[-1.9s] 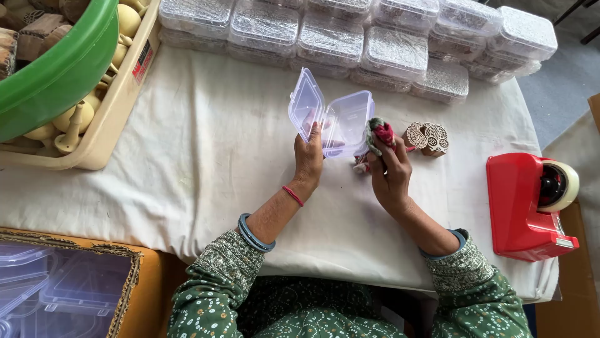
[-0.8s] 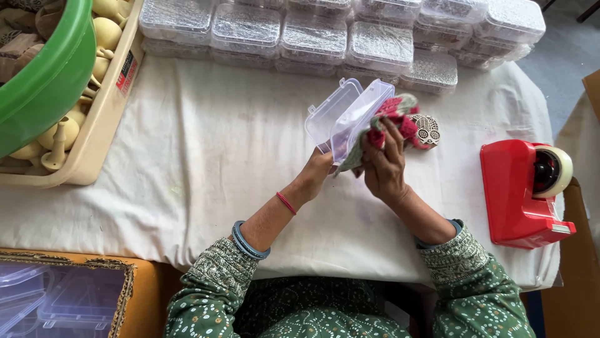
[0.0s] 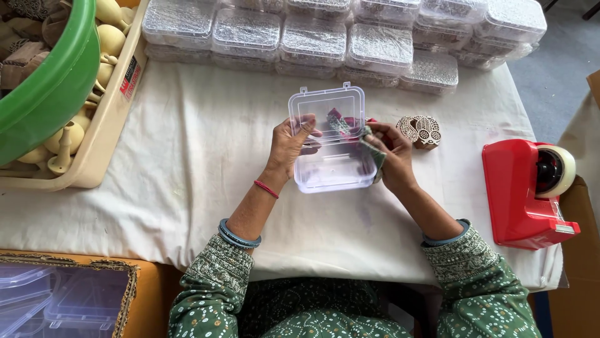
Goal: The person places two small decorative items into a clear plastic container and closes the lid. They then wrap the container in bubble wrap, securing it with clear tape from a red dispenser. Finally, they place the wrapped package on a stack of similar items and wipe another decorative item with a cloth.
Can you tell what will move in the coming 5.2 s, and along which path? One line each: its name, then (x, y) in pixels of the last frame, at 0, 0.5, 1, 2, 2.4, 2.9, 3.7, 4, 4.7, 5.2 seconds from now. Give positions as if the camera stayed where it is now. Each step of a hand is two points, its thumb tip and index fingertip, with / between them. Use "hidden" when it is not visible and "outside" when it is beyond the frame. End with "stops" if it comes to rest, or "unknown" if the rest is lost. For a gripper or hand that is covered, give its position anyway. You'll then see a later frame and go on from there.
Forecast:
clear plastic hinged container: (332, 155) (320, 134) (322, 131) (335, 134) (335, 128) (347, 120) (283, 98) (285, 110) (247, 91) (300, 123)
red and green patterned cloth: (366, 141) (378, 146) (372, 137) (343, 137) (343, 134) (331, 179) (334, 134) (368, 211) (297, 129) (412, 226)
left hand: (314, 121)/(315, 120) (299, 93)/(303, 91) (301, 98)/(305, 93) (313, 109)/(320, 103) (315, 109)/(319, 101) (328, 123)/(336, 107) (251, 93)/(250, 72) (257, 95)/(259, 75) (208, 94)/(207, 77) (269, 100)/(274, 86)
right hand: (369, 137)/(368, 126) (389, 128)/(383, 120) (380, 137)/(379, 122) (348, 138)/(344, 130) (349, 137)/(342, 128) (325, 171)/(324, 165) (314, 115)/(307, 100) (387, 218)/(371, 216) (288, 121)/(273, 110) (422, 228)/(416, 219)

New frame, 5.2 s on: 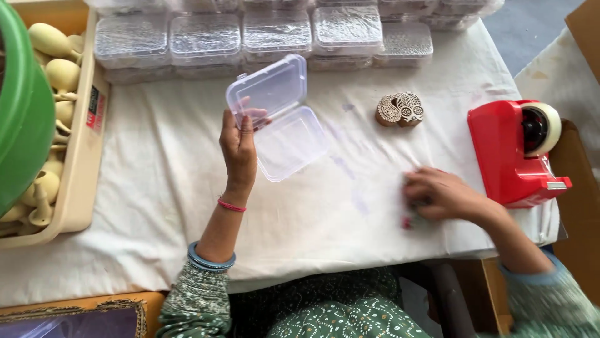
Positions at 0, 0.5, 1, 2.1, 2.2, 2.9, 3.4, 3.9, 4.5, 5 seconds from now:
clear plastic hinged container: (283, 131) (340, 123) (336, 131) stops
red and green patterned cloth: (414, 208) (441, 186) (431, 180) stops
paisley-shaped carved wooden block: (388, 110) (388, 110) (388, 110) (375, 117) (349, 132) (321, 140) stops
owl-shaped carved wooden block: (409, 108) (409, 108) (409, 108) (409, 108) (409, 108) (409, 108) (413, 113) (366, 126) (349, 137) (352, 135)
left hand: (246, 114)/(249, 98) (320, 98)/(315, 82) (339, 160)/(309, 121) (333, 174)/(305, 112) (332, 173)/(305, 112) (334, 174)/(308, 113) (336, 175)/(311, 115) (333, 173)/(309, 116) (336, 170)/(309, 125) (336, 167)/(313, 124)
right hand: (424, 212)/(417, 204) (453, 198)/(449, 184) (414, 129)/(414, 105) (371, 139)/(373, 93) (349, 155)/(344, 111) (401, 109)/(405, 86) (418, 137)/(414, 92) (370, 148)/(372, 103) (352, 160)/(351, 117) (358, 150)/(358, 127)

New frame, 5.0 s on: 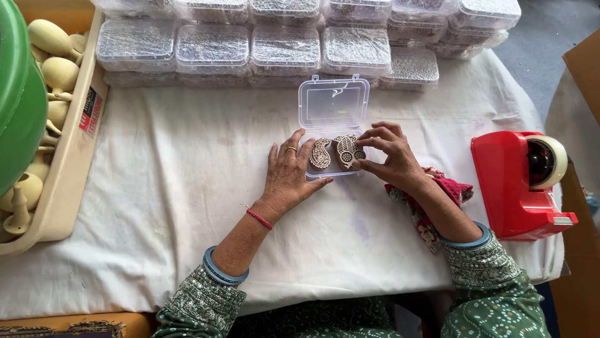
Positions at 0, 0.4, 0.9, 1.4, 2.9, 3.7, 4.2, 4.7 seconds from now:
left hand: (331, 183)/(312, 138) (335, 184)/(309, 139) (319, 166)/(308, 144) (334, 178)/(311, 139) (313, 204)/(311, 138) (320, 182)/(311, 142) (322, 183)/(320, 141) (320, 182)/(306, 126)
right hand: (355, 168)/(356, 144) (354, 160)/(358, 139) (357, 166)/(353, 150) (368, 149)/(369, 135) (367, 151)/(366, 145) (364, 157)/(363, 146) (363, 157)/(361, 138) (366, 155)/(361, 128)

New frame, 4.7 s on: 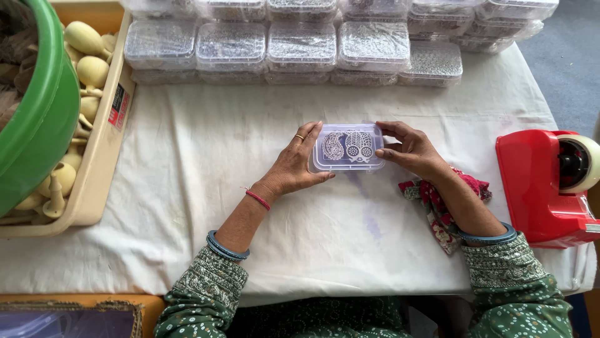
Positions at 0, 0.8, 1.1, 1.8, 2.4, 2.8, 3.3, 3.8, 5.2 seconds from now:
left hand: (332, 179)/(320, 122) (329, 176)/(317, 125) (330, 176)/(317, 126) (330, 177)/(314, 126) (325, 177)/(312, 129) (237, 175)/(211, 131) outside unknown
right hand: (379, 152)/(376, 125) (375, 151)/(371, 123) (376, 152)/(372, 123) (373, 155)/(373, 125) (368, 164)/(367, 132) stops

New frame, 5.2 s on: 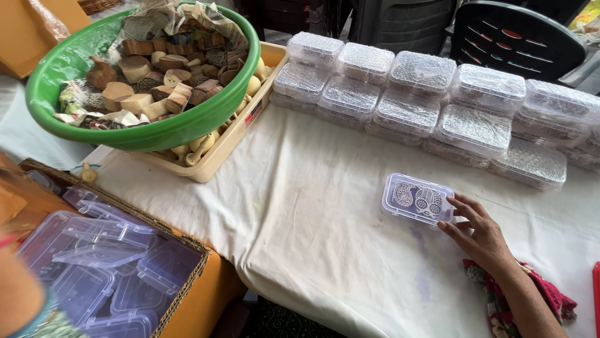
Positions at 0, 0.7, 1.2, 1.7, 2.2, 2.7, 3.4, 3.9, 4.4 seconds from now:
clear bubble wrap sheet: hidden (306, 191) (385, 254) (419, 241) (430, 212) (409, 200) (409, 204) (418, 205) (414, 201)
left hand: (230, 227)/(208, 252) (304, 189)/(308, 164) (424, 212)/(442, 198) (402, 202)/(411, 196) (398, 187)/(402, 180) (375, 160)/(375, 160) (361, 165)/(359, 172) (367, 154)/(362, 141) (390, 160)/(384, 160)
right hand: (442, 226)/(447, 200) (433, 219)/(444, 191) (434, 236)/(433, 204) (461, 223)/(458, 219) (491, 187)/(479, 190) (458, 223)/(449, 213) (470, 211)/(469, 207) (476, 188)/(474, 188) (480, 182)/(501, 173)

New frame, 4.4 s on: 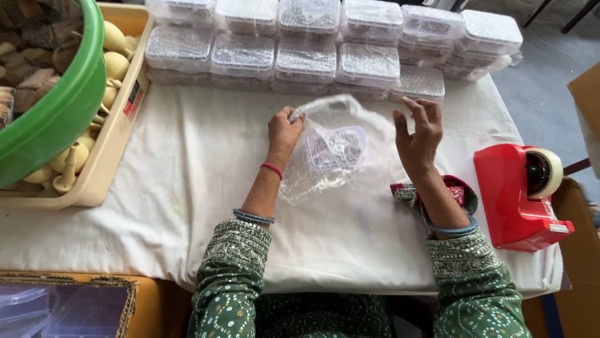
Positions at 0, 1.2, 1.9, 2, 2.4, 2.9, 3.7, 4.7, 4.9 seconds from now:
clear bubble wrap sheet: (336, 148) (339, 151) (341, 150) (339, 150) (338, 150) (351, 150) (341, 147) stops
left hand: (304, 114)/(298, 115) (362, 174)/(352, 119) (356, 170)/(353, 126) (355, 155)/(352, 127) (362, 164)/(354, 125) (341, 174)/(337, 115) (302, 125)/(278, 125) (277, 128)/(272, 112) (274, 119)/(267, 101)
right hand: (389, 115)/(404, 102) (380, 134)/(384, 118) (377, 179)/(370, 172) (381, 193)/(373, 191) (397, 116)/(404, 113) (396, 128)/(395, 124) (330, 148)/(332, 121) stops

